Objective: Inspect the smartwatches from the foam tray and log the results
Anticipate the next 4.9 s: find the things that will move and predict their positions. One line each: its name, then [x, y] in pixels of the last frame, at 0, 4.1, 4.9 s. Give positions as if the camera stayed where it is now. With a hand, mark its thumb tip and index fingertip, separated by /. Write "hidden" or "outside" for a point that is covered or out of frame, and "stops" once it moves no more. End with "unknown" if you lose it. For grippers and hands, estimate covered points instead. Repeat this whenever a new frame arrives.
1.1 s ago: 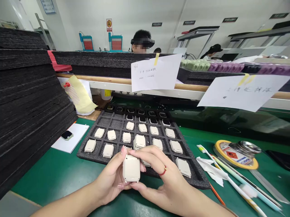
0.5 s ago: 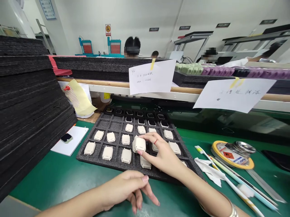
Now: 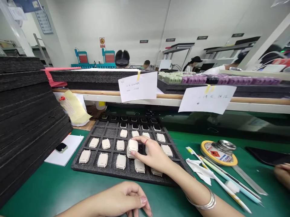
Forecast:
right hand: [133, 151]/[132, 141] outside/[283, 166] [137, 145]/[139, 144]

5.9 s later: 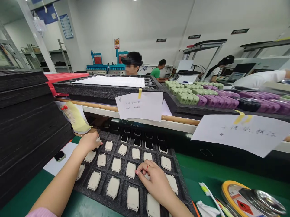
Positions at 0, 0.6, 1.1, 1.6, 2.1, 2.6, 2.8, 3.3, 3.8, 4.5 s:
white smartwatch: [98, 142] [102, 129] [108, 130] [114, 131] hidden hidden hidden hidden [113, 135] [113, 135]
left hand: [101, 139]/[97, 136] [108, 128]/[106, 130] unknown
right hand: [139, 169]/[138, 175] [135, 169]/[136, 170] [133, 165]/[135, 163] [135, 166]/[136, 166] [139, 169]/[138, 172] [140, 164]/[140, 148] [159, 151]/[171, 134] [141, 142]/[142, 139] [140, 139]/[141, 137] [135, 138]/[137, 135]

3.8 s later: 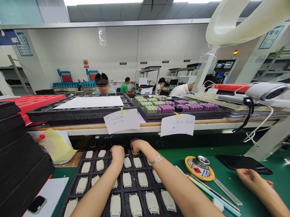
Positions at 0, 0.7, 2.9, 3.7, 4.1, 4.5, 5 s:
stack of white smartwatches: hidden hidden [127, 150] [128, 150] [128, 152] [128, 153] [123, 145]
left hand: [124, 151]/[120, 147] [125, 151]/[122, 148] [129, 149]/[127, 147] [130, 153]/[128, 150] [130, 154]/[127, 151] [130, 155]/[127, 152] [126, 145]/[124, 144]
right hand: [128, 150]/[129, 148] [123, 150]/[124, 147] [139, 143]/[141, 140] [134, 152]/[135, 148] unknown

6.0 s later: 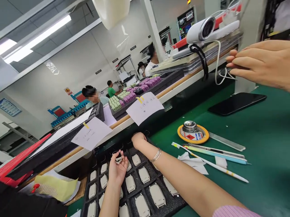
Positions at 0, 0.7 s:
right hand: [128, 141]/[129, 138] [135, 149]/[135, 144]

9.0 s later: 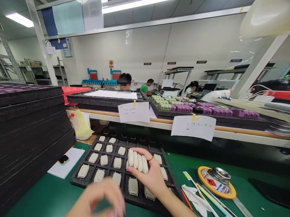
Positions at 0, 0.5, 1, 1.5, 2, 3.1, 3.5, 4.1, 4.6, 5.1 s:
stack of white smartwatches: [138, 162] [140, 164] [139, 168] [139, 168] [138, 170] [137, 178] [141, 169] [141, 170] [138, 171] [135, 171]
left hand: [114, 181]/[122, 180] [134, 153]/[145, 158] [132, 152]/[144, 159] [132, 153]/[143, 158] [144, 175]/[145, 167] [148, 190]/[150, 174] [147, 189]/[139, 149] [139, 168]/[144, 168] [142, 172]/[143, 167] [146, 178]/[143, 161]
right hand: [128, 166]/[131, 150] [131, 173]/[132, 147] [130, 179]/[135, 144] [133, 177]/[140, 139] [131, 180]/[140, 140] [130, 186]/[133, 146] [130, 182]/[147, 139] [130, 181]/[145, 140] [129, 179]/[141, 141] [130, 177]/[138, 145]

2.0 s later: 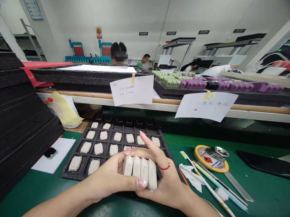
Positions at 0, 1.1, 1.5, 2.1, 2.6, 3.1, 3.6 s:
stack of white smartwatches: [140, 172] [138, 182] [143, 169] [144, 172] [139, 172] [134, 172] [135, 169]
left hand: [150, 182]/[148, 165] [154, 195]/[155, 175] [155, 200]/[138, 140] [142, 172]/[146, 165] [144, 172]/[143, 162] [150, 179]/[143, 153] [153, 187]/[139, 151]
right hand: [130, 182]/[142, 132] [130, 197]/[130, 137] [129, 186]/[150, 129] [129, 185]/[149, 132] [128, 181]/[143, 134] [128, 177]/[139, 141] [125, 188]/[137, 136]

